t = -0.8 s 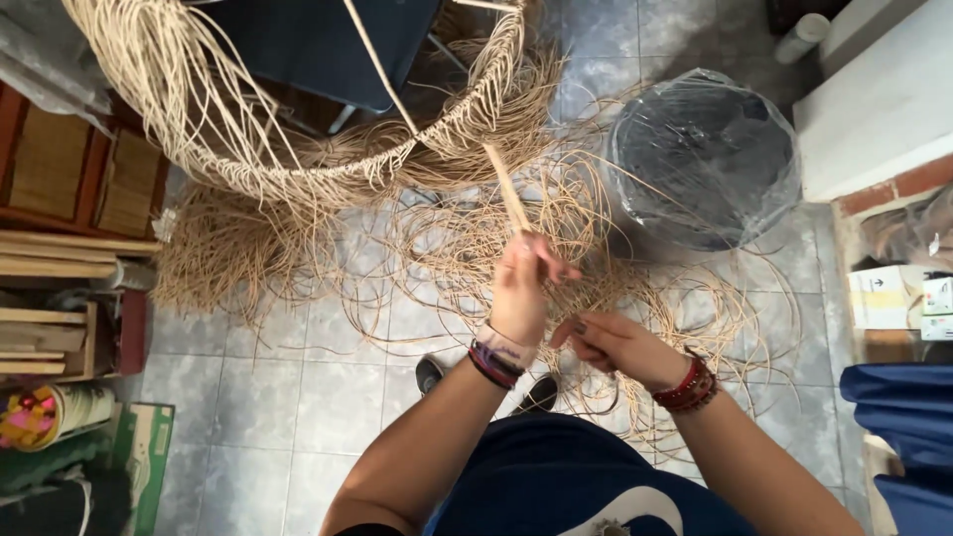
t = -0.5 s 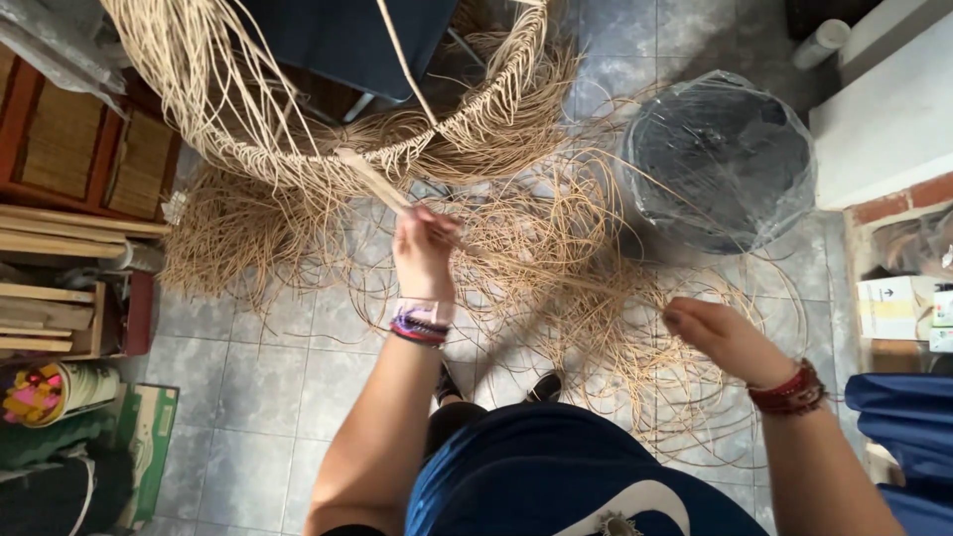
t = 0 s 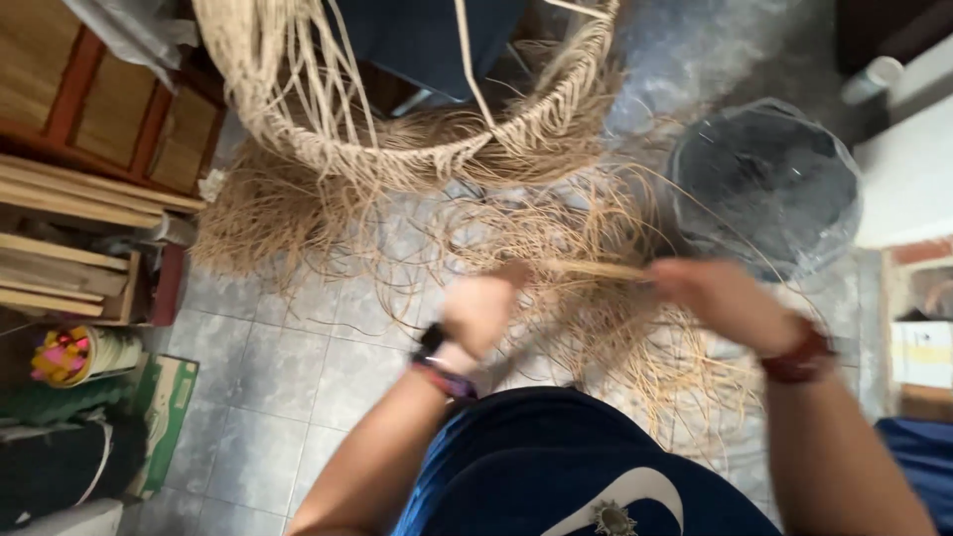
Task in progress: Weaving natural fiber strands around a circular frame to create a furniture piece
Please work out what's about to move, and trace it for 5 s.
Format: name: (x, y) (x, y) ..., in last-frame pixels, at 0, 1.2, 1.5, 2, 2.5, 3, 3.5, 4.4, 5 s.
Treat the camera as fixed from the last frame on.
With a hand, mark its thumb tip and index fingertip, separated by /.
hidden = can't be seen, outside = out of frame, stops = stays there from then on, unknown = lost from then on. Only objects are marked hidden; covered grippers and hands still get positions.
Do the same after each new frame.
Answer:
bunch of tan fiber strands: (588, 270) (392, 190) (384, 153) (392, 82) (363, 60) outside (419, 9) outside (406, 30)
left hand: (512, 287)/(517, 281) (303, 234)/(284, 236) (317, 205)/(312, 195) (369, 109)/(353, 84) (294, 107)/(301, 106) (380, 12)/(385, 7) (429, 43)/(432, 50) (417, 14)/(415, 7) (438, 88)/(451, 101)
right hand: (657, 284)/(659, 298) (469, 190)/(477, 197) (403, 147)/(412, 155) (422, 67)/(411, 77) (435, 22)/(416, 29) outside (424, 11)/(410, 8) (429, 9)/(426, 19) (402, 20)/(402, 26)

